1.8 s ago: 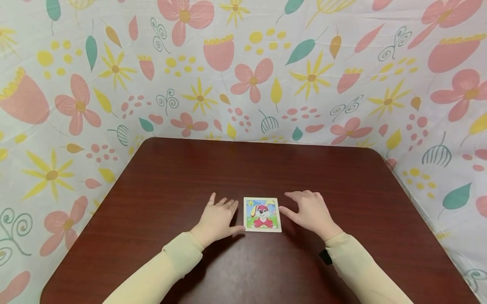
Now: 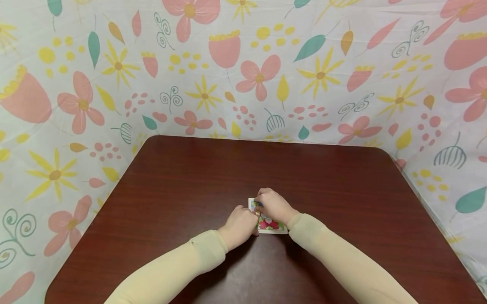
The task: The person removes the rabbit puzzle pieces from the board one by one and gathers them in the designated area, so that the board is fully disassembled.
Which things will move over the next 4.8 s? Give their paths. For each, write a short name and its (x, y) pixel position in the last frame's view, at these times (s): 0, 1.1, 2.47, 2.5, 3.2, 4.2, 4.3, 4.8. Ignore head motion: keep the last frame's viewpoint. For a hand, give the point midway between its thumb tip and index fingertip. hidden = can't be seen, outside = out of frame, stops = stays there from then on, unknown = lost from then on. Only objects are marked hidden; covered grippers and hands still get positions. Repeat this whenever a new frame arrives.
blue puzzle corner piece with yellow-green patch: (255, 204) (255, 204) (255, 204) (255, 204) (255, 203) (256, 204) (257, 204) (274, 199)
left hand: (263, 231) (263, 230) (273, 222) stops
right hand: (262, 208) (263, 206) (263, 203) (263, 203) (263, 202) (264, 200) (264, 199) (280, 197)

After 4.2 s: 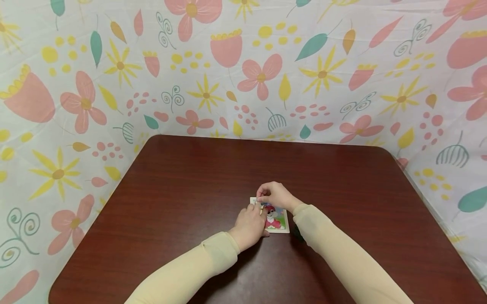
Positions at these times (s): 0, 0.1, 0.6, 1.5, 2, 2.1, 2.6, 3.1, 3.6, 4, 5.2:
blue puzzle corner piece with yellow-green patch: (258, 203) (258, 203) (276, 198) (300, 207) stops
right hand: (265, 200) (265, 198) (281, 196) (306, 202) (307, 201) (307, 201) (307, 202) (301, 196) (275, 200) (270, 205) (270, 202)

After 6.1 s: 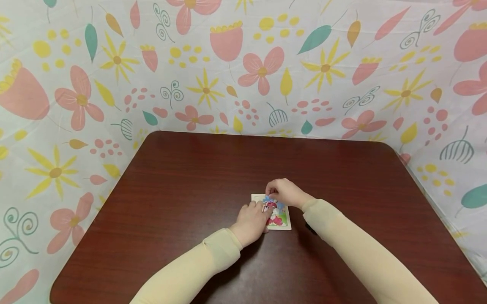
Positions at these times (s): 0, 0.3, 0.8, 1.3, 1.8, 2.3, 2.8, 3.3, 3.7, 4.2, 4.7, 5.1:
blue puzzle edge piece with red patch: (270, 200) (270, 200) (271, 200) (271, 197) (275, 195) (294, 196) (319, 202) stops
right hand: (276, 197) (277, 196) (277, 196) (278, 194) (283, 191) (302, 192) (325, 197) (327, 198) (326, 199) (325, 198) (309, 191) (284, 196)

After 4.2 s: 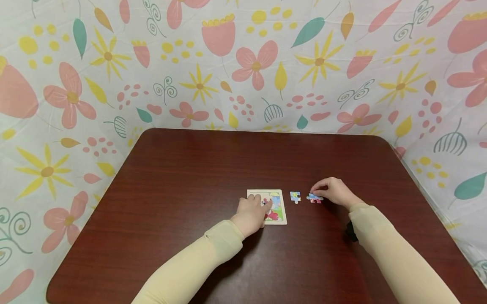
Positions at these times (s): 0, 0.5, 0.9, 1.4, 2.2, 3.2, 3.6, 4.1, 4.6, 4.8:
blue puzzle corner piece with pale yellow top: (275, 197) (275, 197) (275, 197) (275, 197) (274, 198) (275, 196) (276, 196) (286, 192) (312, 193) (320, 196)
right hand: (320, 192) (305, 186) (280, 191) (280, 198) (278, 192) (282, 193) (283, 192) (293, 187) (319, 189) (328, 191)

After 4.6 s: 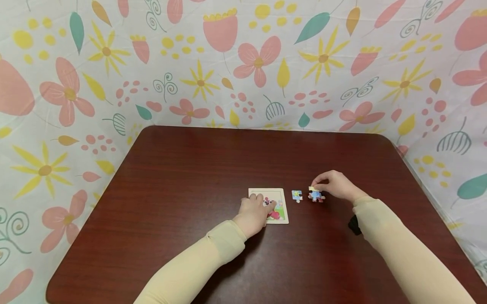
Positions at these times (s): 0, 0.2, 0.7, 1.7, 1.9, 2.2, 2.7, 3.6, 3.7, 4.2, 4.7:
blue puzzle corner piece with pale yellow top: (314, 193) (323, 196) (338, 197) stops
left hand: (279, 213) (279, 213) (279, 213) (279, 213) (273, 214) (269, 222) (276, 228) (278, 227) (281, 227) (282, 229) (282, 233)
right hand: (321, 187) (330, 190) (344, 191) (342, 188) (333, 184) (305, 182) (264, 204) (266, 203) stops

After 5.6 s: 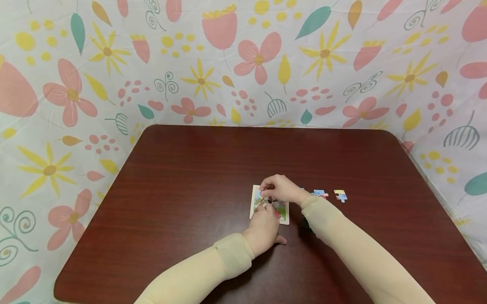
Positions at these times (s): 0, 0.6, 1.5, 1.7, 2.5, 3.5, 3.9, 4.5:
blue-green puzzle edge piece with rabbit ear: (261, 198) (288, 199) (304, 209) (303, 209) stops
left hand: (284, 229) (283, 231) (283, 232) (283, 231) (276, 213) stops
right hand: (269, 194) (297, 198) (312, 207) (311, 207) (289, 196) (275, 203) stops

